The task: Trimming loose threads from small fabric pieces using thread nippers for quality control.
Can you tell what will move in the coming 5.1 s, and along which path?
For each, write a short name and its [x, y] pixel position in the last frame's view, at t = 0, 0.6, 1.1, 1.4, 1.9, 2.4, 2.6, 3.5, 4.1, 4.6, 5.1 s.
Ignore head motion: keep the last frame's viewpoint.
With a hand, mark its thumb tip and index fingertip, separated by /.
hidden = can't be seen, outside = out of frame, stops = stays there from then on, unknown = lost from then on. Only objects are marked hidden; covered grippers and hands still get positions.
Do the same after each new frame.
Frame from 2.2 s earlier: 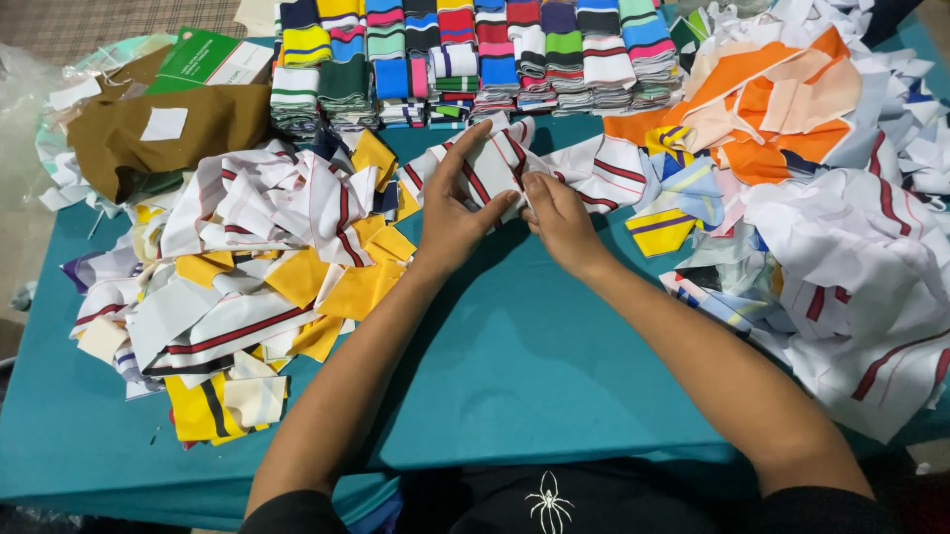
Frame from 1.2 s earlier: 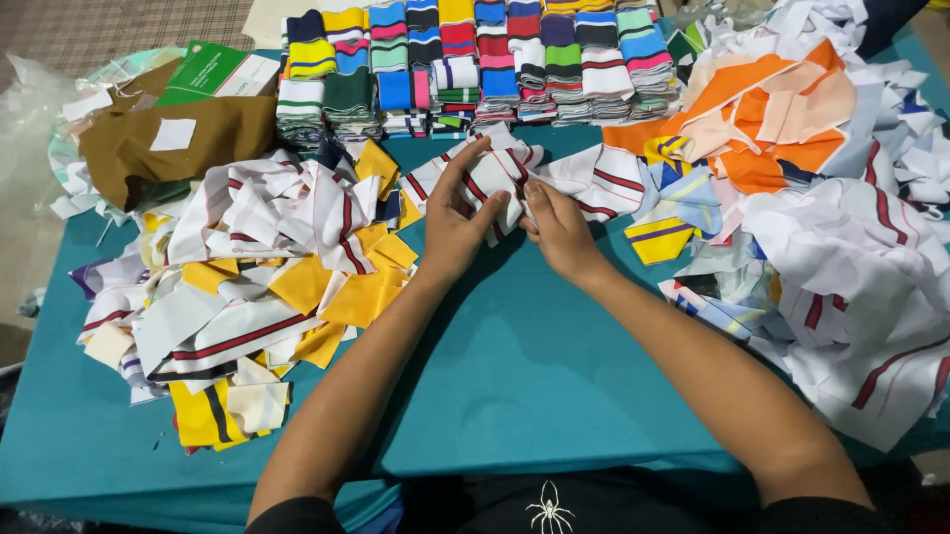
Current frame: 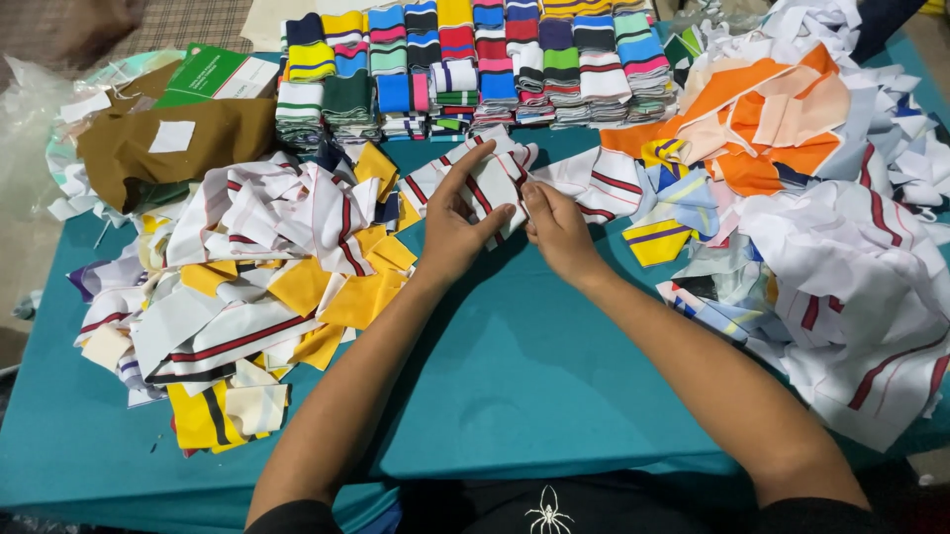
black thread nippers: [522, 194] hidden hidden hidden hidden hidden hidden hidden [546, 184] [522, 191] hidden
left hand: [512, 209]/[487, 142] [512, 209]/[487, 141] [518, 212]/[496, 140] [521, 218]/[502, 143] [523, 222]/[505, 144] [527, 232]/[514, 147] [527, 231]/[514, 146] [457, 178]/[471, 141] [483, 191]/[485, 151] [493, 185]/[472, 128] [516, 207]/[499, 139]
right hand: [525, 183]/[520, 219] [527, 178]/[524, 216] [532, 174]/[529, 214] [529, 168]/[524, 212] [532, 172]/[526, 216] [530, 166]/[523, 210] [526, 168]/[522, 213] [571, 187]/[579, 166] [553, 202]/[555, 181] [535, 174]/[518, 223] [532, 169]/[522, 225]

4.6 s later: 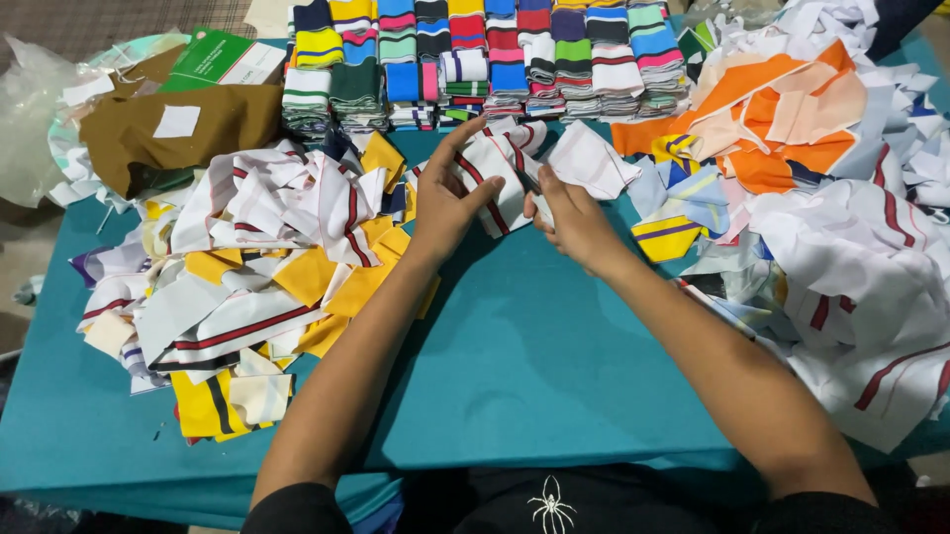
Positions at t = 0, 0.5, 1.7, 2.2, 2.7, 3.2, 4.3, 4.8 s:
white fabric strip with red stripes: [505, 163] [517, 171] [520, 178] [523, 182] [525, 182] [526, 184] [526, 145] [517, 173]
black thread nippers: [531, 184] hidden hidden hidden hidden hidden [674, 126] [582, 157]
left hand: [502, 178]/[482, 119] [525, 201]/[510, 130] [531, 208]/[518, 134] [536, 215]/[524, 137] [536, 223]/[527, 141] [539, 228]/[531, 141] [484, 174]/[475, 109] [474, 172]/[488, 140]
right hand: [545, 168]/[526, 217] [542, 162]/[531, 218] [538, 151]/[541, 214] [542, 149]/[547, 212] [543, 153]/[542, 212] [542, 156]/[545, 213] [656, 120]/[677, 107] [559, 153]/[581, 152]

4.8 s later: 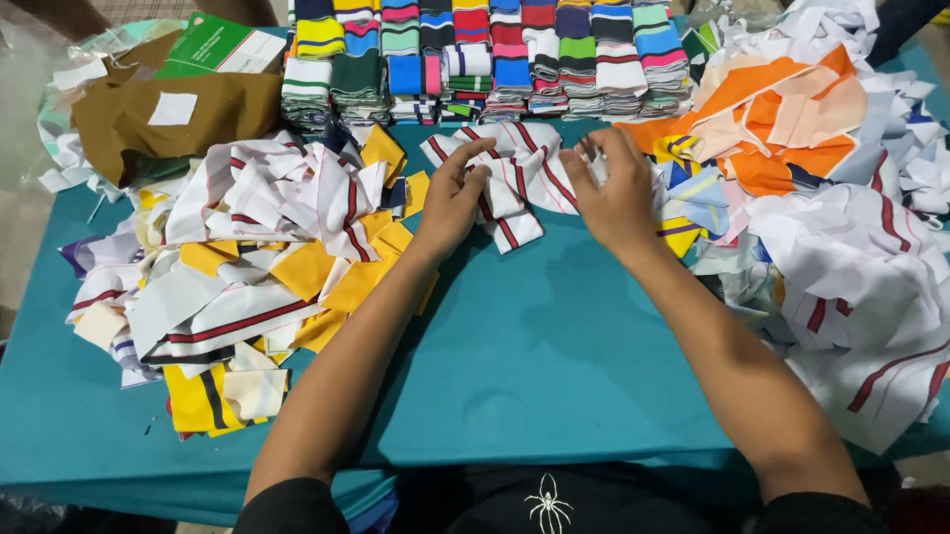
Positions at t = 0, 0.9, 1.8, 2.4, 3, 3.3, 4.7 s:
black thread nippers: [585, 156] [535, 184] [539, 184] hidden hidden hidden hidden
left hand: [476, 168]/[491, 136] [530, 194]/[504, 121] [536, 205]/[507, 126] [540, 216]/[521, 133] [545, 216]/[522, 133] [543, 218]/[524, 133] [544, 228]/[533, 137]
right hand: [563, 151]/[584, 151] [548, 171]/[535, 222] [542, 165]/[548, 216] stops

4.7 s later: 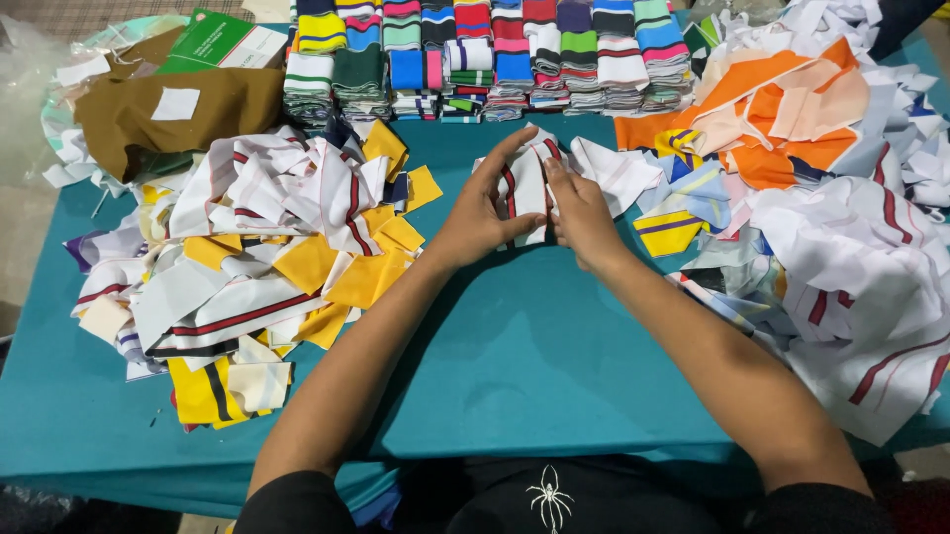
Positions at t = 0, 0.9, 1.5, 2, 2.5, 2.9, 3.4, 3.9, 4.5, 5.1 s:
black thread nippers: hidden [606, 138] [544, 184] [559, 163] [553, 165] [522, 196] [534, 195] stops
left hand: [545, 221]/[534, 130] [481, 186]/[498, 152] [495, 187]/[517, 164] [480, 188]/[502, 143] [494, 190]/[489, 132] [505, 194]/[489, 128] [527, 207]/[508, 140] [528, 206]/[504, 139] [531, 213]/[511, 141] [533, 215]/[510, 141]
right hand: [548, 156]/[545, 205] [585, 162]/[611, 129] [542, 202]/[553, 175] [555, 177]/[571, 161] [552, 169]/[550, 163] [534, 196]/[515, 209] [542, 193]/[521, 208] [539, 187]/[518, 207] [535, 187]/[520, 216] [540, 190]/[524, 221]

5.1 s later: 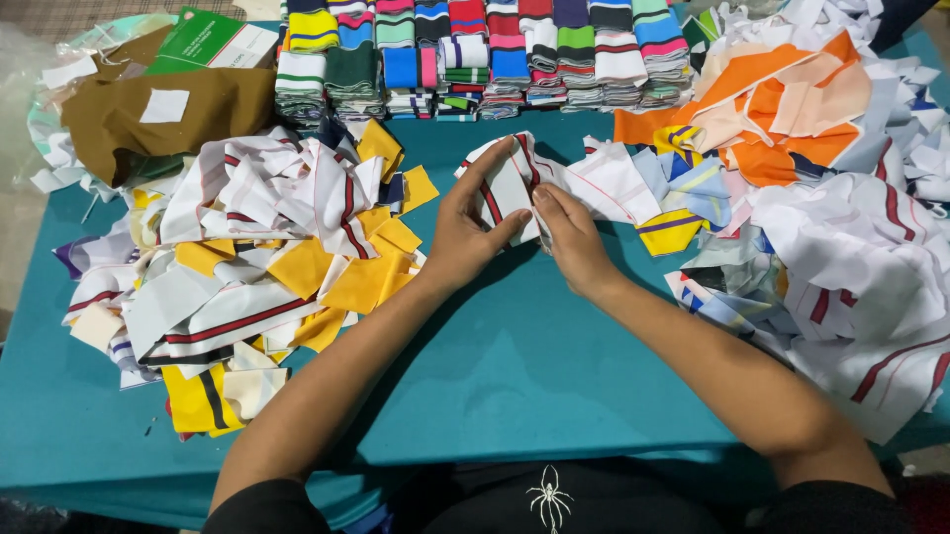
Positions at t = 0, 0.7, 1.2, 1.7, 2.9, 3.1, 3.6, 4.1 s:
left hand: [530, 214]/[507, 140] [541, 225]/[519, 146] [543, 231]/[524, 148] [459, 160]/[464, 125] [474, 171]/[473, 131] [473, 167]/[479, 138] [467, 167]/[475, 133] [474, 173]/[477, 139]
right hand: [537, 190]/[521, 221] [538, 191]/[514, 196] [539, 190]/[516, 187] [524, 198]/[551, 164] [563, 206]/[554, 185] stops

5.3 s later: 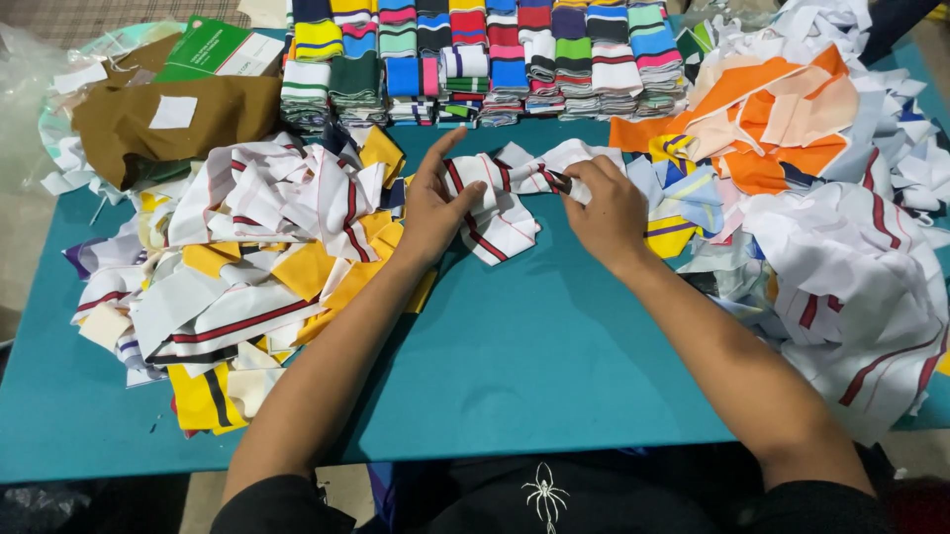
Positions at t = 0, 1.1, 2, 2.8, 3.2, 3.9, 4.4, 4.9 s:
white fabric strip with red stripes: [502, 200] [516, 193] [514, 188] [518, 193] [522, 198] [530, 203] stops
black thread nippers: [558, 181] [532, 198] hidden hidden hidden hidden hidden hidden
left hand: [478, 184]/[461, 128] [511, 197]/[504, 151] [523, 205]/[495, 139] [533, 216]/[512, 148] [539, 224]/[517, 150] [547, 235]/[531, 155] [548, 237]/[534, 158] [552, 241]/[537, 156]
right hand: [566, 184]/[566, 179] [540, 191]/[525, 228] [537, 188]/[524, 221] [542, 182]/[531, 219] [545, 178]/[526, 211] [560, 188]/[527, 181] [553, 180]/[541, 167] [554, 185]/[543, 170]

